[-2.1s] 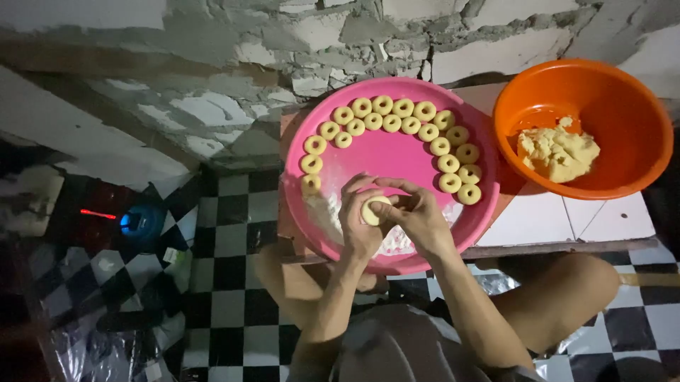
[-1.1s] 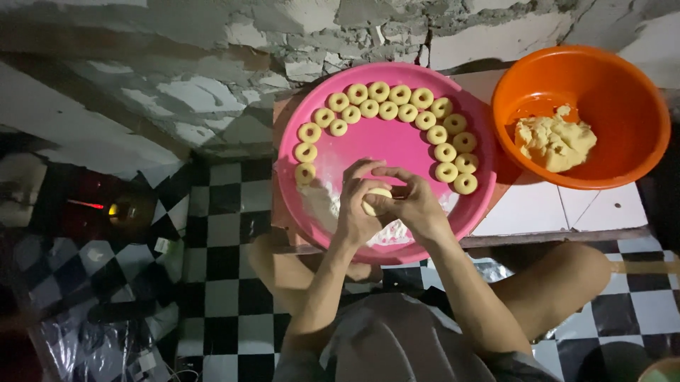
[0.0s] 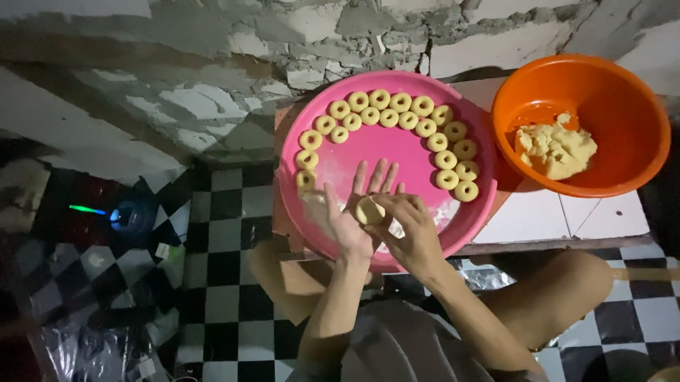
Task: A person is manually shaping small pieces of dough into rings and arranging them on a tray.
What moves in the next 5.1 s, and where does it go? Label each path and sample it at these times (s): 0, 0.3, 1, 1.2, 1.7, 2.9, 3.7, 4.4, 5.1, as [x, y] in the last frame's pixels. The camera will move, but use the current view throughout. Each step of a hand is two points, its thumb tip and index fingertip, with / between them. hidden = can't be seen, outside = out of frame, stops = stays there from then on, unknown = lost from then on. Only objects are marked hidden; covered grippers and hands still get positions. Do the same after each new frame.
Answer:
small yellow dough piece: [370, 211] [368, 212] [363, 221] [363, 221] [363, 221] [360, 219] [365, 223] [365, 229] [369, 236]
left hand: [324, 183]/[365, 160] [330, 179]/[372, 164] [315, 189]/[366, 165] [314, 189]/[370, 166] [311, 195]/[368, 165] [324, 194]/[386, 167] [352, 206]/[402, 181] [359, 208]/[405, 185] [369, 219]/[410, 190]
right hand: [369, 227]/[374, 199] [366, 226]/[365, 196] [381, 283]/[376, 225] [371, 278]/[369, 224] [375, 269]/[371, 226] [400, 256]/[372, 227] [385, 261]/[359, 228] [389, 254]/[379, 244] [389, 259]/[367, 246]

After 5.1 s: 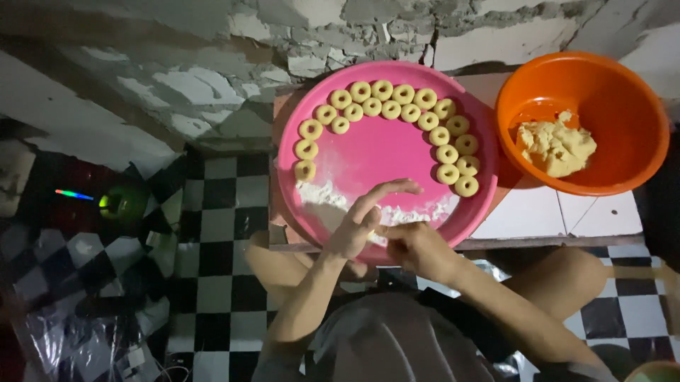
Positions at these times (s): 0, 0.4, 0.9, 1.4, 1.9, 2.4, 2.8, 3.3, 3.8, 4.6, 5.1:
small yellow dough piece: [373, 230] [374, 228] [376, 225] [375, 221] [377, 221] [381, 223] [380, 224] [381, 225] [379, 228] [376, 233] [403, 216]
left hand: [377, 213]/[417, 185] [379, 217]/[419, 182] [368, 222]/[379, 149] [371, 235]/[392, 157] [380, 235]/[403, 160] [381, 230]/[408, 162] [378, 236]/[411, 169] [380, 231]/[412, 168] [371, 234]/[411, 172] [363, 226]/[401, 171] [390, 225]/[392, 201]
right hand: [391, 253]/[368, 240] [390, 271]/[363, 242] [406, 248]/[375, 229] [404, 240]/[376, 232] [393, 270]/[368, 237] [387, 270]/[363, 227] [388, 275]/[365, 232] [393, 277]/[368, 232] [398, 276]/[372, 238] [402, 241]/[379, 238] [402, 261]/[385, 232]

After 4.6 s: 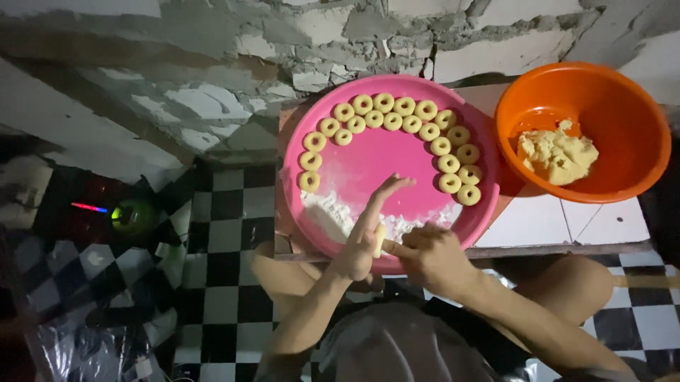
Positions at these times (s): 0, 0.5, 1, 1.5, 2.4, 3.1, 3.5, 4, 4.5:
small yellow dough piece: [379, 241] [405, 224] [373, 233] [373, 229] [414, 222] [406, 223] [451, 231] [474, 199] hidden
left hand: [365, 233]/[402, 180] [391, 233]/[393, 209] [357, 183]/[402, 181] [357, 192]/[417, 191] [397, 228]/[409, 217] [390, 214]/[394, 223] [491, 189]/[470, 202] [471, 168]/[492, 182] [400, 179]/[406, 200]
right hand: [405, 249]/[382, 246] [405, 269]/[388, 240] [401, 241]/[380, 241] [397, 265]/[372, 237] [416, 264]/[408, 251] [414, 264]/[390, 238] [450, 276]/[440, 219] [480, 231]/[470, 203] [408, 258]/[389, 199]

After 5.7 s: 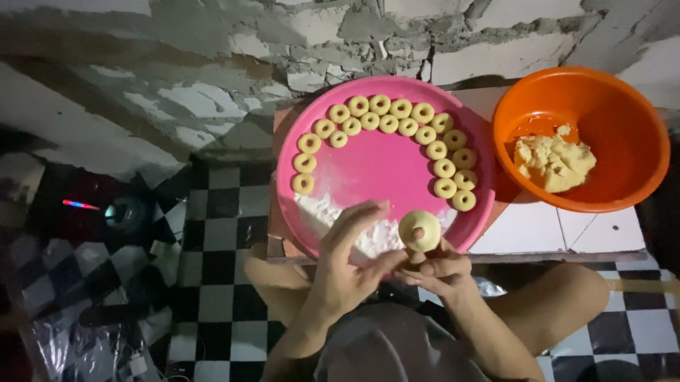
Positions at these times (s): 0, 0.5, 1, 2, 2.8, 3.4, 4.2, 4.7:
small yellow dough piece: [420, 230] [383, 221] [350, 214] [365, 219] [348, 211] [356, 217] [351, 221] [353, 222]
left hand: [402, 253]/[385, 209] [378, 203]/[380, 220] [320, 191]/[351, 186] [361, 199]/[385, 195] [337, 192]/[350, 187] [341, 197]/[363, 196] [342, 193]/[365, 212] [346, 196]/[366, 217]
right hand: [426, 273]/[418, 248] [373, 274]/[358, 228] [382, 248]/[373, 222] [365, 249]/[359, 230] [388, 244]/[376, 230] [374, 249]/[369, 223] [351, 267]/[349, 233] [353, 261]/[348, 239]

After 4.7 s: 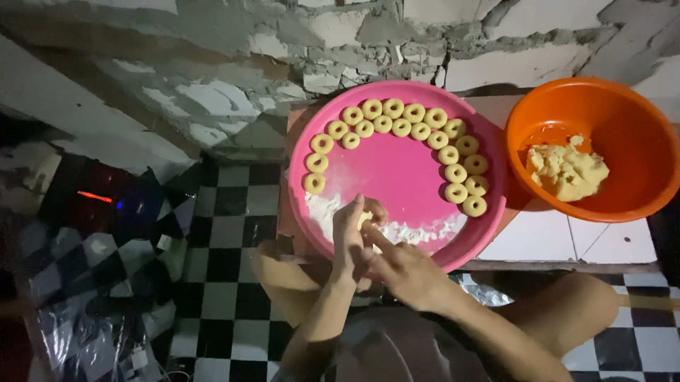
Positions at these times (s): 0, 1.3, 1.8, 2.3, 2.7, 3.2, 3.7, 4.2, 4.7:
small yellow dough piece: [364, 220] [374, 205] [369, 209] [356, 215] [357, 214] [366, 223] [399, 166] [392, 175] [393, 174]
left hand: [359, 194]/[378, 215] [365, 201]/[376, 185] [367, 193]/[377, 192] [348, 190]/[358, 197] [351, 195]/[363, 198] [356, 206]/[385, 205] [299, 214]/[294, 209] [296, 218]/[294, 212] [294, 219]/[293, 213]
right hand: [364, 257]/[358, 236] [403, 221]/[371, 209] [377, 239]/[366, 226] [414, 214]/[359, 218] [373, 251]/[364, 228] [402, 218]/[365, 225] [394, 182]/[399, 176] [384, 193]/[391, 184] [393, 191]/[395, 181]

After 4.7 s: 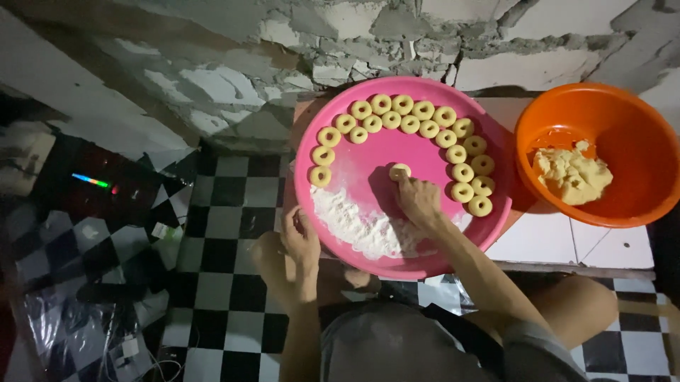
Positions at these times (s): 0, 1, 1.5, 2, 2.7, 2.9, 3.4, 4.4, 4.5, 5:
small yellow dough piece: [399, 172] [399, 173] [399, 174] [378, 182] [380, 206] [379, 203] [381, 208] hidden hidden hidden
left hand: [300, 212]/[299, 206] [301, 213]/[300, 208] [303, 213]/[301, 207] [338, 189]/[348, 184] [354, 179]/[369, 180] [348, 181]/[371, 179] [356, 190]/[381, 188] [391, 206]/[408, 208] [395, 208]/[412, 209] [399, 212]/[414, 211]
right hand: [399, 189]/[402, 179] [399, 174]/[405, 178] [393, 192]/[399, 176] [404, 171]/[377, 182] [413, 215]/[399, 213] [415, 221]/[411, 207] [393, 231]/[390, 219] [412, 232]/[404, 240] [414, 233]/[409, 243] [416, 227]/[410, 242]

